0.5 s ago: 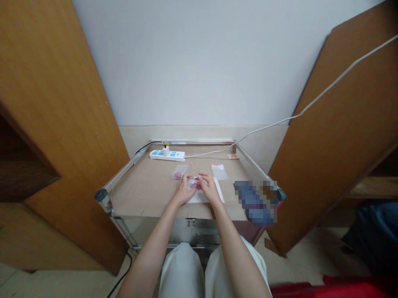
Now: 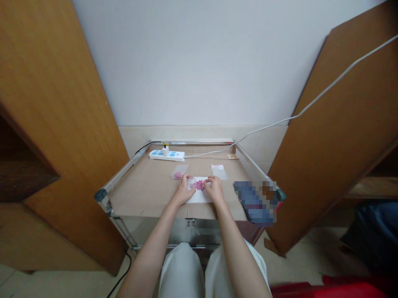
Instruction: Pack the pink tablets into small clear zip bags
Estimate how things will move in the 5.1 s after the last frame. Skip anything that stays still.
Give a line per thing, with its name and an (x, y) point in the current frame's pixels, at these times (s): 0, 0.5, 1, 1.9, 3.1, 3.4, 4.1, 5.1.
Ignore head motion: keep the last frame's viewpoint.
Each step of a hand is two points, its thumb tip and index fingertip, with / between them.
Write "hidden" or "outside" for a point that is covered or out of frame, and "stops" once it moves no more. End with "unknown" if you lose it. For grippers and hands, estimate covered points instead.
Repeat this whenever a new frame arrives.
right hand: (205, 181)/(204, 182) (201, 181)/(201, 181) (202, 184)/(203, 185) (203, 182)/(203, 184) (205, 185)/(206, 183) (204, 183)/(207, 183) (207, 184)/(209, 185) (207, 194)/(210, 195)

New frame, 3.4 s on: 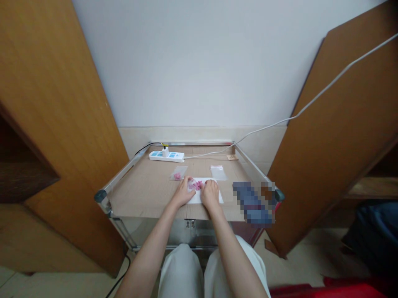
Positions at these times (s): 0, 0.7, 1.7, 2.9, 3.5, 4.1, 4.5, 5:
small clear zip bag with pink tablets: (192, 185) (191, 185) (190, 185) (189, 184) (193, 192) stops
left hand: (192, 191)/(193, 180) (192, 190)/(192, 180) (192, 190)/(192, 179) (197, 187)/(189, 175) (193, 182)/(194, 182) stops
right hand: (203, 184)/(205, 184) (206, 184)/(208, 186) (206, 195)/(208, 196) (197, 182)/(196, 184) (200, 178)/(199, 183) (198, 182)/(197, 184) (199, 181)/(199, 183) (198, 183)/(196, 184)

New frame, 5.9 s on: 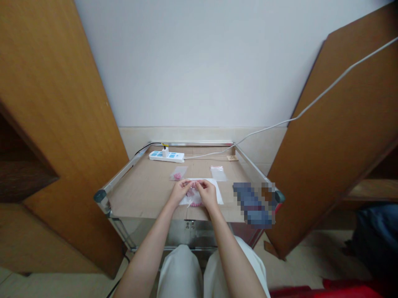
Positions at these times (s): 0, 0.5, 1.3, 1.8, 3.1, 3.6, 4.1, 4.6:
small clear zip bag with pink tablets: (193, 195) (194, 194) (198, 185) (195, 184) (180, 168) (181, 167) (181, 169) (179, 171)
left hand: (193, 183)/(194, 183) (193, 183)/(194, 183) (193, 183)/(188, 173) (199, 193)/(194, 181) (181, 173)/(174, 170) (183, 170)/(176, 168) (182, 168)/(176, 167) (185, 178)/(184, 180)
right hand: (197, 183)/(195, 184) (198, 182)/(195, 184) (214, 176)/(212, 174) (212, 176)/(208, 174) (209, 177)/(206, 172) (209, 177)/(206, 172) (210, 178)/(206, 172) (211, 178)/(208, 176)

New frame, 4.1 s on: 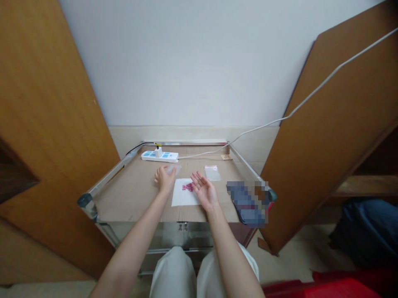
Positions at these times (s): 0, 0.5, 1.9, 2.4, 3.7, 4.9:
small clear zip bag: (212, 173) (212, 173) (209, 171) (208, 172) (180, 189) (180, 195)
left hand: (174, 168)/(168, 167) (177, 179)/(176, 181) (177, 181)/(176, 181) (175, 181)/(175, 181) (172, 180)/(173, 179) (177, 184)/(180, 186)
right hand: (202, 178)/(199, 173) (203, 179)/(201, 176) (209, 176)/(207, 176) (212, 167)/(211, 167) (189, 186)/(188, 190) (185, 189)/(182, 191)

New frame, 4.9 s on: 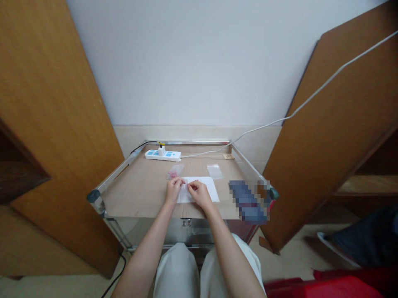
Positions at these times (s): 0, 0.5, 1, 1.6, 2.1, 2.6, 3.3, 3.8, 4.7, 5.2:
small clear zip bag: (184, 191) (186, 189) (188, 188) (188, 188) (189, 185) (190, 187) (186, 183) stops
left hand: (181, 181)/(184, 184) (189, 182)/(189, 184) (188, 184)/(187, 186) (188, 183)/(188, 185) (183, 183)/(182, 174) (191, 190)/(194, 176) (186, 186)/(186, 175) (187, 188)/(187, 177) (191, 188)/(188, 178) (188, 186)/(185, 177)
right hand: (189, 186)/(186, 188) (192, 183)/(190, 184) (193, 184)/(190, 184) (195, 185)/(189, 183) (193, 181)/(191, 179) (191, 185)/(190, 178) (201, 184)/(199, 183) (200, 186)/(198, 187) (193, 181)/(191, 183) (198, 187)/(197, 188)

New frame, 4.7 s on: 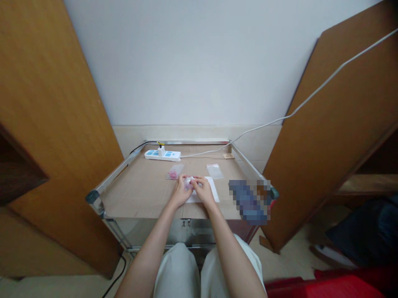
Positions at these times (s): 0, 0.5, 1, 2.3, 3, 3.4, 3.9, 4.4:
right hand: (193, 181)/(191, 183) (198, 187)/(197, 188) (197, 181)/(196, 181) (197, 180)/(197, 181) (199, 179)/(198, 179) (196, 187)/(195, 185) (198, 183)/(196, 183) (196, 177)/(193, 178)

